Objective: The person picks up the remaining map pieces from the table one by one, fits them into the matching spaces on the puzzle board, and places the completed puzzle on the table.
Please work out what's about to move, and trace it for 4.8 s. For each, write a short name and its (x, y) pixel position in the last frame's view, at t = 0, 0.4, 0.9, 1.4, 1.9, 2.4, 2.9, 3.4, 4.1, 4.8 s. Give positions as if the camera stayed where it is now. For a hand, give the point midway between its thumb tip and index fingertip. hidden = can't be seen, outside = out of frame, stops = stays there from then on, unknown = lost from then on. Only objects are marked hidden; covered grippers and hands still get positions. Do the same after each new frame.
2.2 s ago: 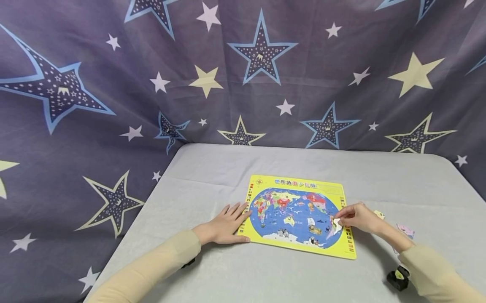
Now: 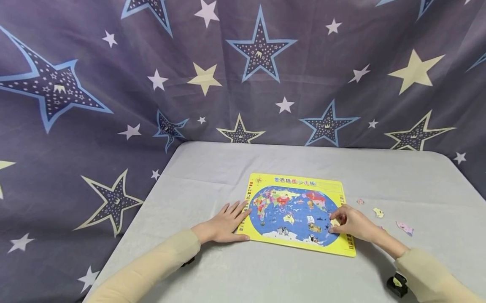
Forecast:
pale yellow Australia map piece: (378, 212) (378, 212) (378, 212) (378, 212) (378, 212) (378, 212) (377, 211) (377, 211) (380, 211) (343, 204)
right hand: (323, 224) (322, 226) (324, 225) (325, 223) (329, 221) (354, 211) (367, 211) (367, 212) (370, 208) (335, 201)

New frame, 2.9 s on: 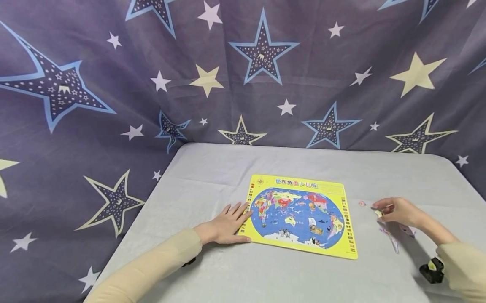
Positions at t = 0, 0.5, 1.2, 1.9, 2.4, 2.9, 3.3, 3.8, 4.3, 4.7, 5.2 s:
pale yellow Australia map piece: (379, 214) (379, 214) (382, 213) (345, 206) (322, 206) (309, 208) (299, 211) (294, 216) (291, 219) stops
right hand: (368, 213) (369, 215) (372, 210) (337, 203) (314, 203) (301, 205) (294, 209) (289, 214) (286, 216) stops

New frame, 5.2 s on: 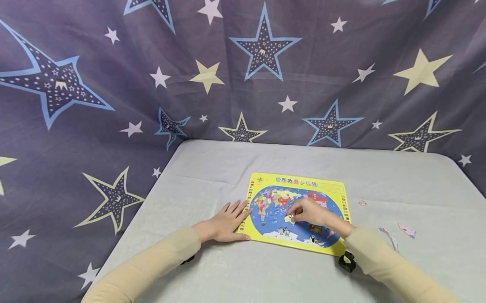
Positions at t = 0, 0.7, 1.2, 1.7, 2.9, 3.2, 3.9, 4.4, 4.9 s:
right hand: (283, 218) (284, 219) (287, 216) (298, 208) (340, 196) (347, 197) (355, 201) stops

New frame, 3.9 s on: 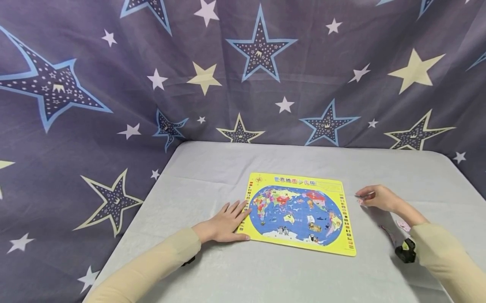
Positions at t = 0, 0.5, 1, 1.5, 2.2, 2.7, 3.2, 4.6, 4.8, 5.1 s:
small pink map piece: (360, 200) (361, 201) (360, 200) (360, 201) (359, 201) (355, 203) (345, 205) (333, 213) stops
right hand: (352, 200) (353, 201) (352, 202) (352, 201) (354, 201) (350, 201) (340, 204) (328, 210) stops

